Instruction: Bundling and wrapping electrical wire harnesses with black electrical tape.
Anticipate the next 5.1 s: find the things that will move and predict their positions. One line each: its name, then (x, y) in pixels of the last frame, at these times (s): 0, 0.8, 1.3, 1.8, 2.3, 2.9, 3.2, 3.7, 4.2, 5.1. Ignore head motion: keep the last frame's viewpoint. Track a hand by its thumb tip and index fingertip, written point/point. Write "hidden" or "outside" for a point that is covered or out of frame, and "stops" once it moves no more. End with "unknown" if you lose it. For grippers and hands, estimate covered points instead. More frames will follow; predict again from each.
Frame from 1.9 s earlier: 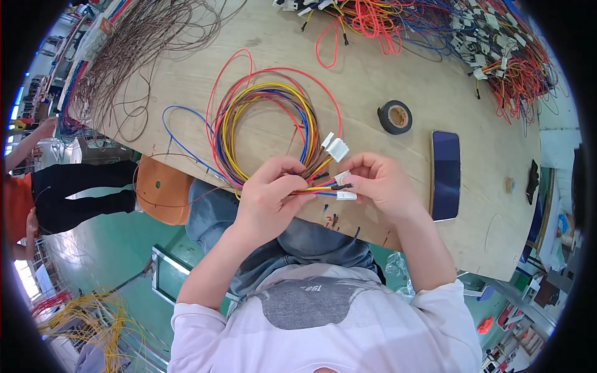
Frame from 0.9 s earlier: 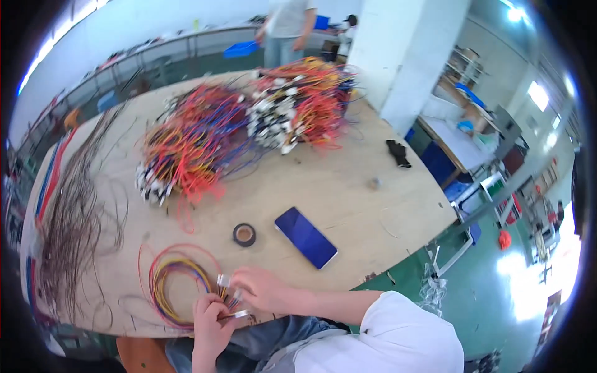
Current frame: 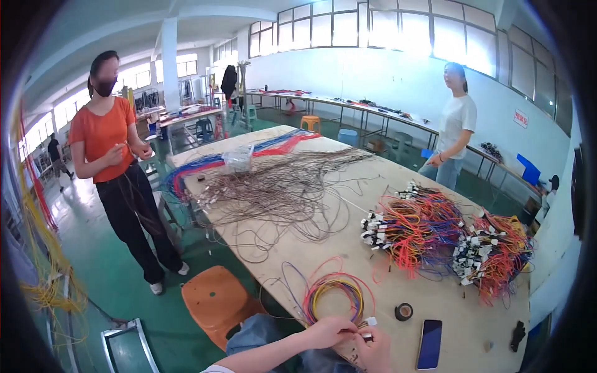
black electrical tape roll: (404, 311) (404, 311) (404, 311) (404, 311) (404, 311) (404, 311) (404, 311) (404, 311) (357, 340) (327, 352)
left hand: (350, 336)/(355, 331) (338, 323)/(337, 320) (298, 322)/(314, 328) (304, 322)/(320, 328) (309, 335)/(314, 326) (307, 337)/(315, 329) (317, 345)/(320, 337) (314, 345)/(315, 344) (316, 351)/(317, 351) (316, 352)/(316, 350)
right hand: (354, 336)/(358, 331) (344, 323)/(340, 319) (324, 337)/(325, 338) (327, 342)/(329, 343) (332, 341)/(331, 338) (331, 342)/(330, 338) (328, 344)/(328, 339) (357, 330)/(358, 322) (364, 346)/(371, 339) (330, 356)/(332, 349)

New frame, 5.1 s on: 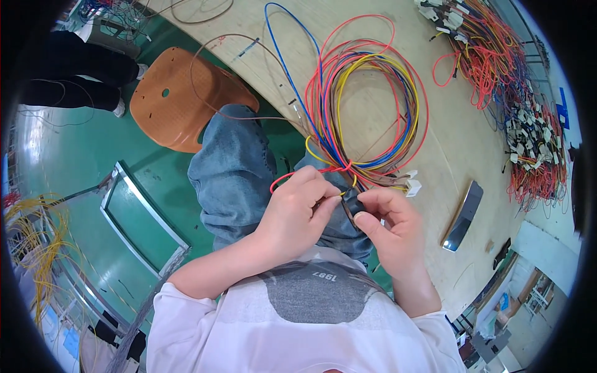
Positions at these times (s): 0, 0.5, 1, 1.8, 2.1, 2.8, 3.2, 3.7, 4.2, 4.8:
coiled multicolored wire harness: (366, 117) (365, 116) (364, 109) (392, 117) (387, 119) (383, 143) (390, 149) (382, 143) (390, 150) (384, 143)
black electrical tape roll: (354, 209) (351, 209) (332, 202) (333, 199) (333, 199) (367, 237) (362, 234) (367, 232) (377, 238) (364, 246)
left hand: (335, 201)/(334, 197) (334, 202)/(329, 200) (337, 212)/(324, 200) (351, 215)/(340, 219) (342, 223)/(337, 224) (362, 200)/(361, 211) (383, 210)/(379, 213) (377, 211)/(365, 223) (381, 218)/(379, 223) (363, 220)/(359, 215)
right hand: (357, 218)/(361, 201) (352, 214)/(349, 192) (334, 171)/(326, 159) (318, 182)/(316, 173) (341, 195)/(347, 178) (369, 227)/(374, 226) (361, 217)/(358, 203) (365, 235)/(373, 218) (373, 247)/(378, 232) (361, 228)/(353, 227)

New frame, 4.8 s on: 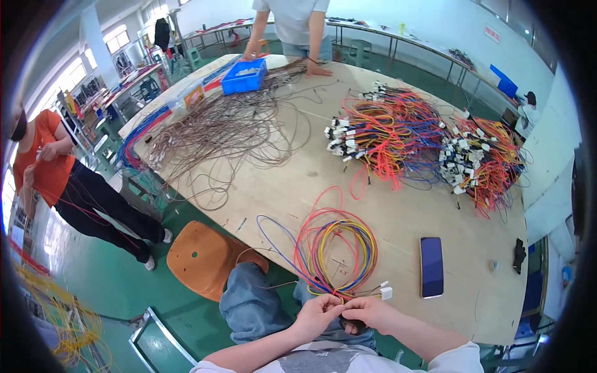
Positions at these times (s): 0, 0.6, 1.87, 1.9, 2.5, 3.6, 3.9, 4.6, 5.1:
coiled multicolored wire harness: (338, 254) (341, 256) (334, 232) (334, 230) (334, 232) (331, 235) (333, 238) (338, 232) (332, 229)
black electrical tape roll: (352, 324) (360, 324) (343, 274) (343, 274) (340, 273) (391, 260) (374, 284) (381, 278) (360, 282)
left hand: (343, 307)/(342, 306) (354, 307)/(348, 313) (319, 288)/(320, 282) (319, 287)/(320, 281) (313, 284)/(313, 278) (346, 292)/(352, 284) (338, 289)/(350, 282) (358, 263)/(354, 261) (352, 280)/(358, 270)
right hand: (344, 313)/(340, 315) (350, 315)/(348, 318) (333, 283)/(335, 272) (333, 282)/(335, 271) (331, 280)/(334, 271) (383, 280)/(386, 265) (367, 305)/(367, 295) (369, 296)/(373, 288) (355, 299)/(356, 296)

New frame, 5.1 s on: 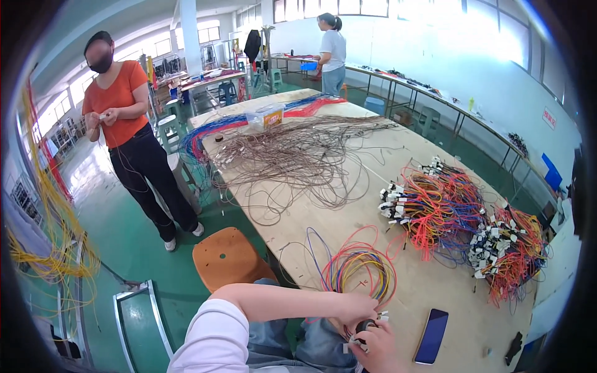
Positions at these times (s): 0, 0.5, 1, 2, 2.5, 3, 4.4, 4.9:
coiled multicolored wire harness: (359, 277) (322, 259) (322, 268) (324, 282) (337, 282) (337, 282) (334, 279) (333, 278)
black electrical tape roll: (367, 329) (392, 299) (381, 315) (401, 308) (394, 330) (393, 329) (385, 330) (386, 330)
left hand: (358, 328)/(367, 320) (357, 280)/(360, 276) (361, 312)/(356, 307) (359, 345)/(375, 314) (382, 334)/(387, 320) (380, 326)/(381, 321) (377, 301)/(371, 302) (378, 302)/(371, 303)
right hand: (357, 342)/(358, 340) (381, 316)/(386, 305) (368, 328)/(374, 321) (390, 321)/(394, 309) (387, 338)/(399, 314) (389, 344)/(405, 316) (385, 314)/(385, 321) (385, 314)/(385, 320)

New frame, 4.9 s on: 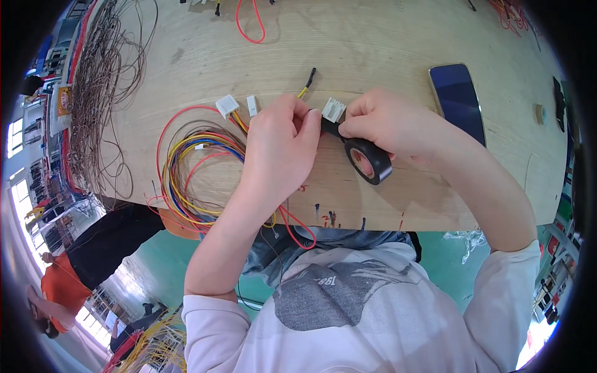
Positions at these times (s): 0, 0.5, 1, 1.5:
coiled multicolored wire harness: (208, 175) (208, 175) (209, 176) (188, 190)
black electrical tape roll: (368, 161) (369, 160) (370, 155) (364, 143)
left hand: (316, 117)/(309, 126) (317, 110)/(309, 116) (319, 107)/(315, 112) (334, 99)/(341, 113)
right hand: (345, 132)/(355, 142) (349, 129)/(354, 145) (351, 122)/(365, 140) (360, 122)/(360, 130)

